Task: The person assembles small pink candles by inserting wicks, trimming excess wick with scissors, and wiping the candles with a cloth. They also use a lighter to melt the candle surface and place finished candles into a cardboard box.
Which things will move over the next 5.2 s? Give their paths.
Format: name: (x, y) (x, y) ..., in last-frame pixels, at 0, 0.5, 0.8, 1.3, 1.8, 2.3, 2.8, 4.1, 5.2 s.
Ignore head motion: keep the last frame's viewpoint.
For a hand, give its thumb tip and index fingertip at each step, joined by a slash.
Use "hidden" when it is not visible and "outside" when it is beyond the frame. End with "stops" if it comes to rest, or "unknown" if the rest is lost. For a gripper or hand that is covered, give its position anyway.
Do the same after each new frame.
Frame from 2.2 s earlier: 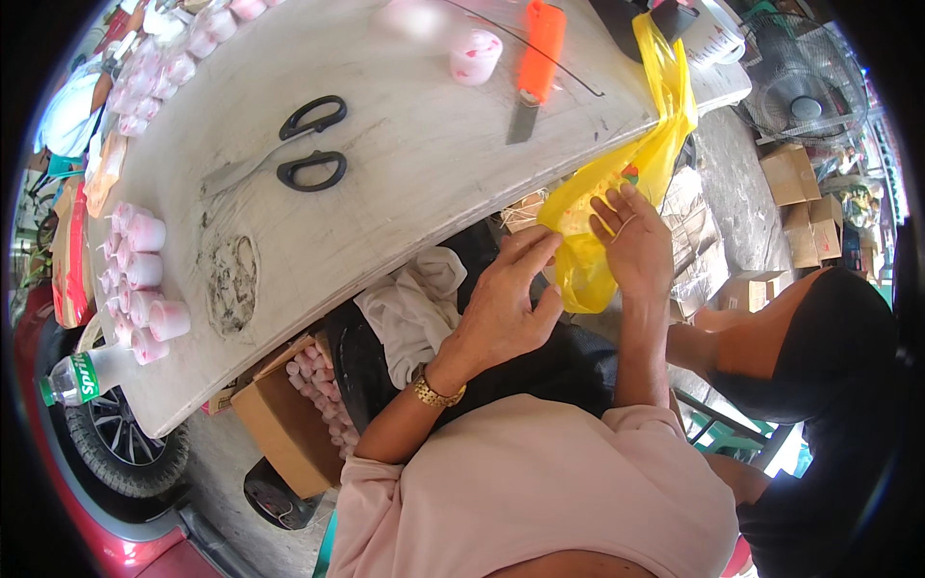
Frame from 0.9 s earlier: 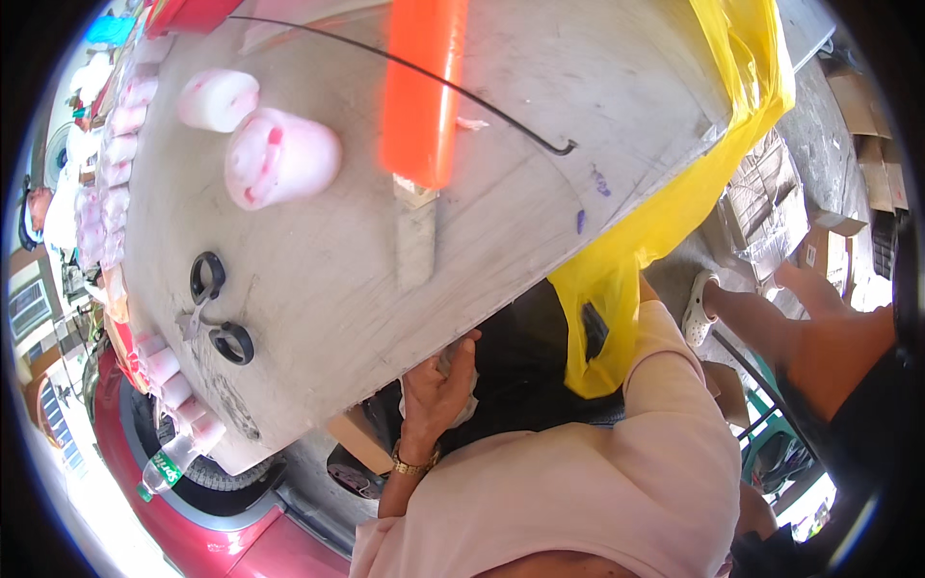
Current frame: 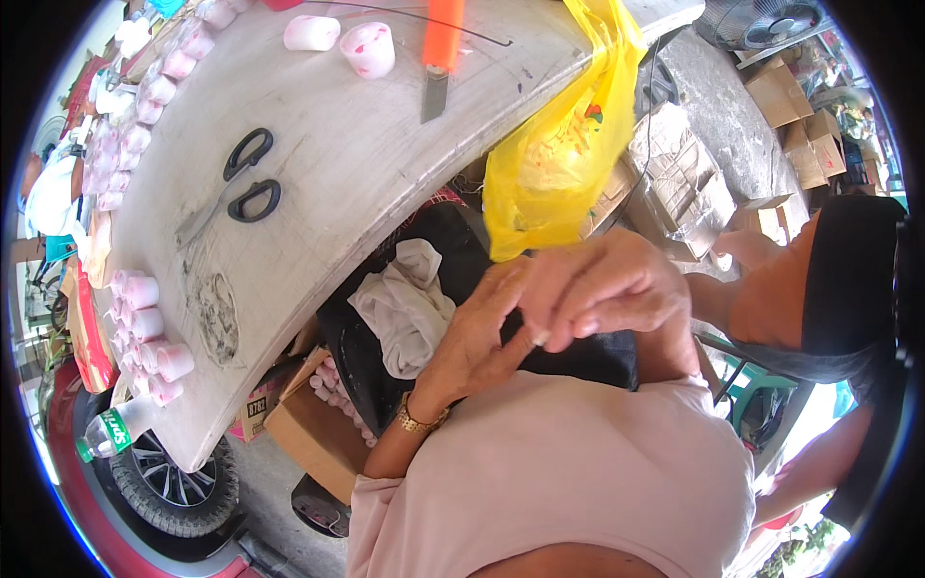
white wick string: (541, 338) (344, 318) (349, 299) (355, 323) (371, 344) (355, 341) (349, 340) (340, 339) (360, 329)
left hand: (533, 315)/(539, 275) (363, 384)/(382, 358) (371, 344)/(373, 306) (347, 358)/(363, 339) (370, 356)/(366, 341) (349, 353)/(348, 341) (347, 355)/(337, 353) (338, 350)/(349, 339) (357, 340)/(361, 331)
right hand: (577, 331)/(566, 341) (398, 346)/(365, 339) (378, 346)/(333, 338) (372, 286)/(355, 287) (369, 347)/(369, 347) (366, 335)/(352, 326) (364, 333)/(345, 337) (361, 340)/(331, 339) (371, 329)/(362, 323)

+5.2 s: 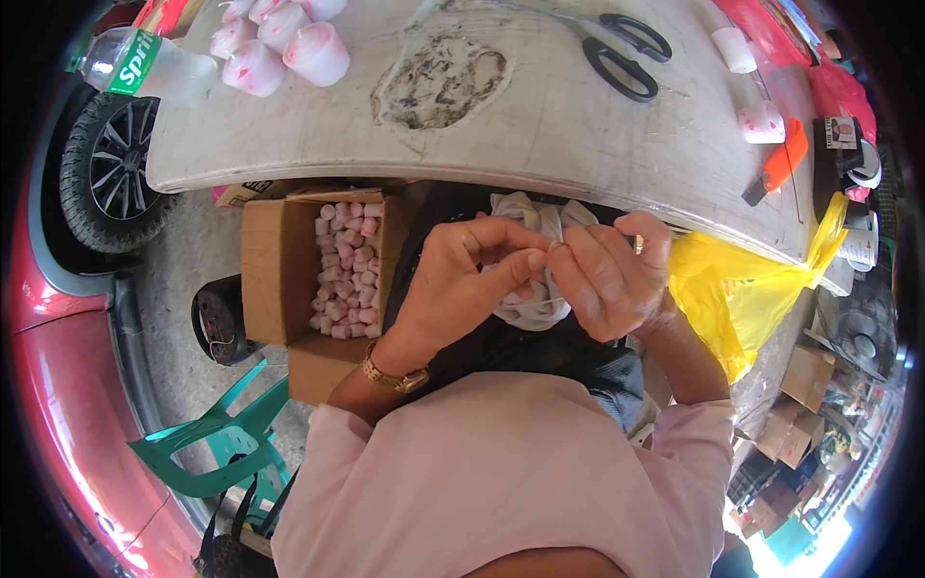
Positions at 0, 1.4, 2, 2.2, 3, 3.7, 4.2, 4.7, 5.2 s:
white wick string: (551, 247) (576, 254) (559, 254) (545, 270) (490, 251) (460, 327) (483, 240) (499, 267) (506, 268)
left hand: (539, 253)/(542, 248) (547, 259)/(558, 247) (536, 263)/(539, 261) (524, 259)/(528, 260) (420, 223)/(408, 223) (476, 266)/(474, 267) (559, 355)/(569, 352) (449, 221)/(479, 232) (465, 245)/(490, 244)
right hand: (557, 257)/(567, 248) (587, 251)/(590, 249) (566, 266)/(571, 250) (552, 279)/(560, 269) (870, 380)/(869, 384) (646, 369)/(646, 371) (493, 240)/(473, 238) (561, 297)/(549, 294) (567, 296)/(557, 281)

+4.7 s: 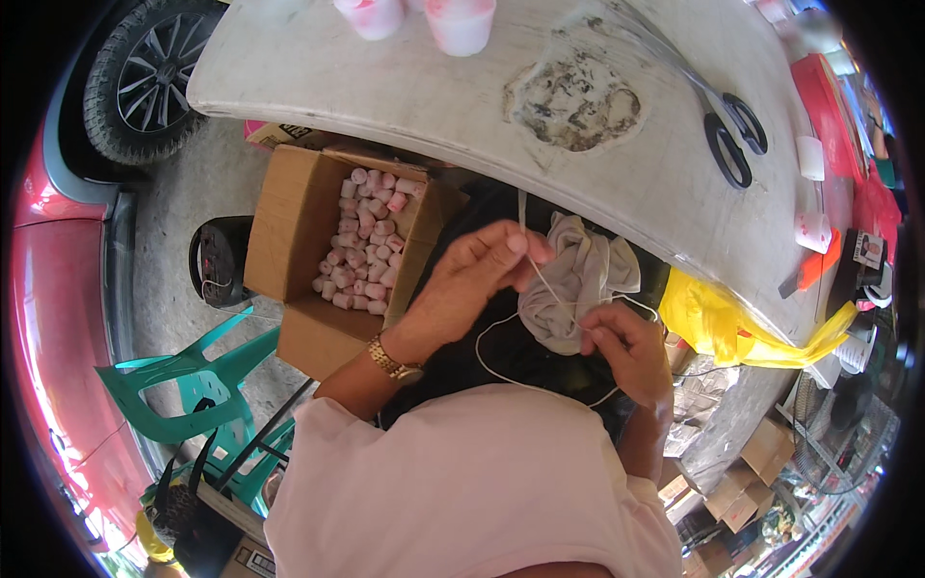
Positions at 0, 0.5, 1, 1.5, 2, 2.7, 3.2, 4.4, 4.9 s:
black-handled scissors: (708, 104) (708, 104) (690, 129) (679, 236) (660, 305) (622, 347) (616, 331) (726, 109) (726, 109)
white wick string: (551, 289) (568, 297) (557, 276) (557, 285) (594, 299) (554, 302) (571, 311) (535, 336) (584, 383)
left hand: (527, 236)/(547, 253) (539, 266)/(559, 269) (574, 258)/(582, 252) (573, 255)/(585, 243) (595, 285)/(608, 238) (588, 297)/(614, 210) (602, 306)/(631, 239) (566, 300)/(576, 199) (622, 373)/(661, 297)
right hand: (594, 330)/(583, 324) (613, 336)/(610, 321) (719, 193)/(734, 146) (709, 292)/(722, 242) (640, 357)/(677, 316) (617, 419)/(624, 350) (600, 394)/(616, 324) (644, 265)/(664, 228) (659, 348)/(685, 328)

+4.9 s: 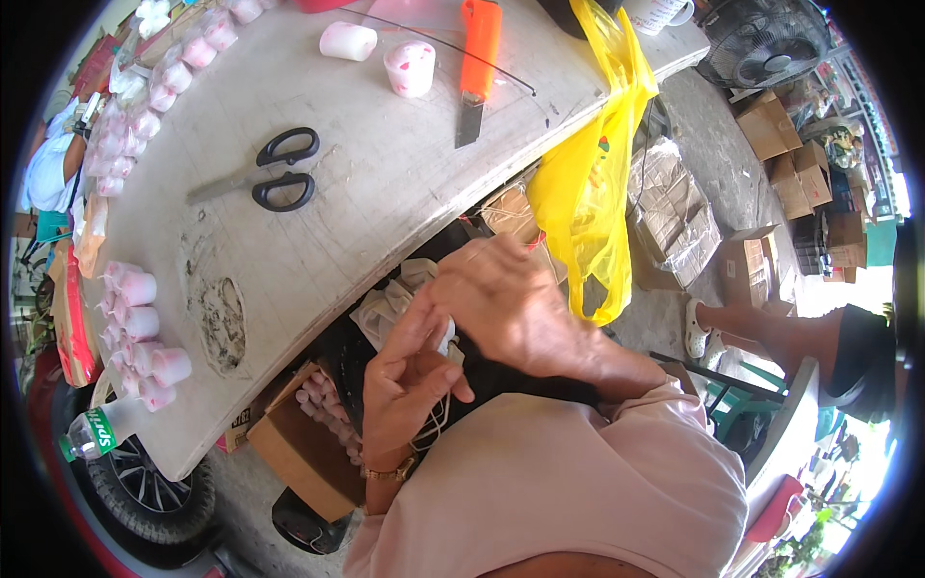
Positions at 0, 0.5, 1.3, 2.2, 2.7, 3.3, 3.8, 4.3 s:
white wick string: (437, 412) (434, 392) (423, 428) (277, 389) (234, 421) stops
yellow plastic bag: (593, 188) (591, 187) (476, 291) stops
left hand: (458, 371)/(423, 287) (448, 373)/(414, 301) (316, 417)/(258, 419) (299, 513)/(293, 517) (293, 512)/(294, 520) stops
right hand: (459, 321)/(443, 293) (621, 154)/(618, 152) (360, 380)/(348, 367) (196, 358)/(193, 342) (215, 398)/(205, 400) stops

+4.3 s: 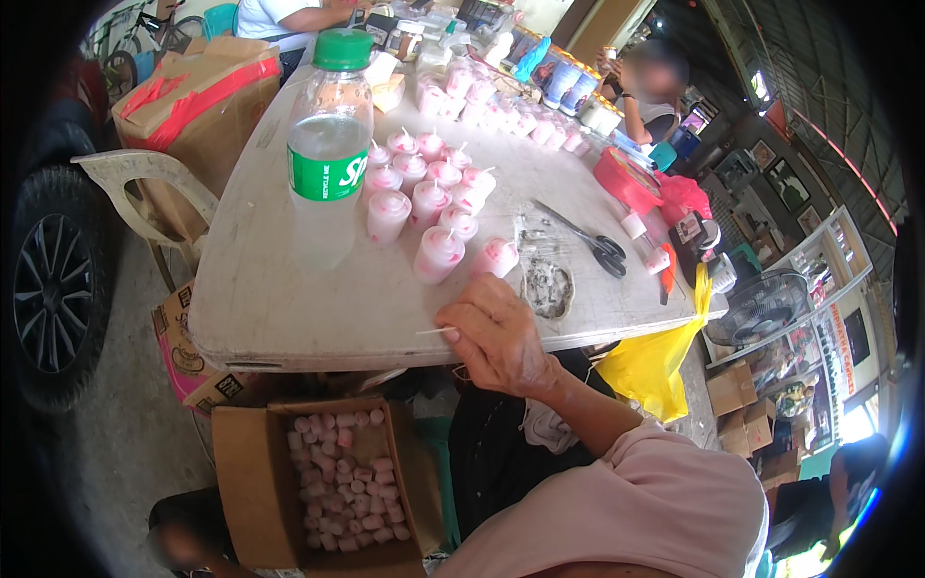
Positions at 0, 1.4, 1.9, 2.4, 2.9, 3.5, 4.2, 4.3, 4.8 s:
left hand: (162, 513)/(158, 521) (164, 519)/(161, 527) (165, 521)/(163, 529) (165, 522)/(162, 530) (165, 524)/(164, 531) (179, 537)/(157, 531) (181, 532)/(175, 533) (175, 522)/(171, 526) (174, 519)/(173, 518)

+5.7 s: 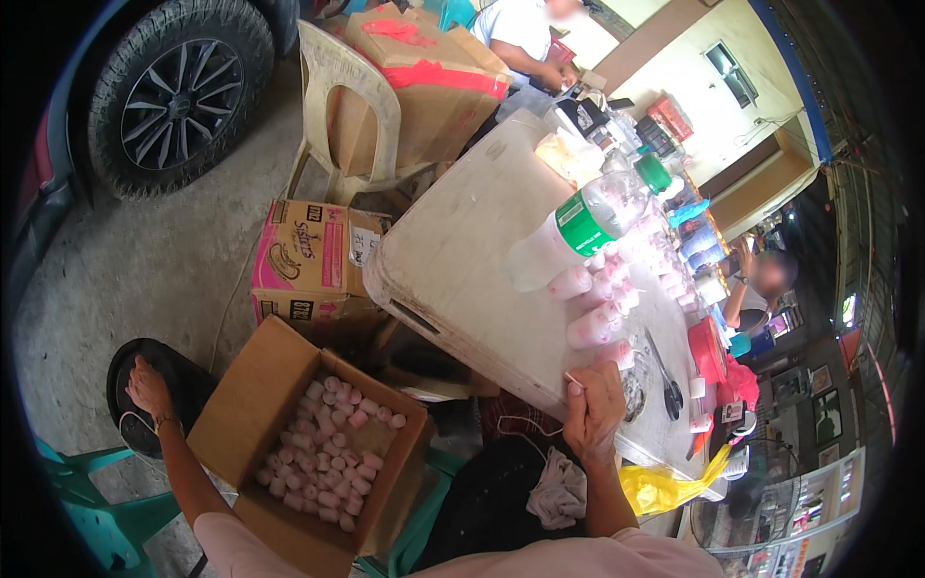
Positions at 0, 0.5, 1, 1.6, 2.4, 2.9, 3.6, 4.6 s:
white wick string: (528, 425) (522, 425) (514, 423) (510, 417) (512, 418) (512, 418) (510, 418) (503, 419)
left hand: (144, 365)/(139, 361) (146, 366)/(139, 363) (166, 458)/(151, 431) (173, 454)/(145, 424) (171, 450)/(137, 410) (169, 454)/(135, 393) (175, 452)/(134, 397) (192, 402)/(137, 395)
right hand: (574, 381)/(572, 376) (572, 381)/(570, 378) (589, 369)/(585, 361) (602, 354)/(600, 347) (609, 350)/(606, 344) (612, 350)/(609, 342) (613, 347)/(612, 340) (602, 354)/(600, 345)

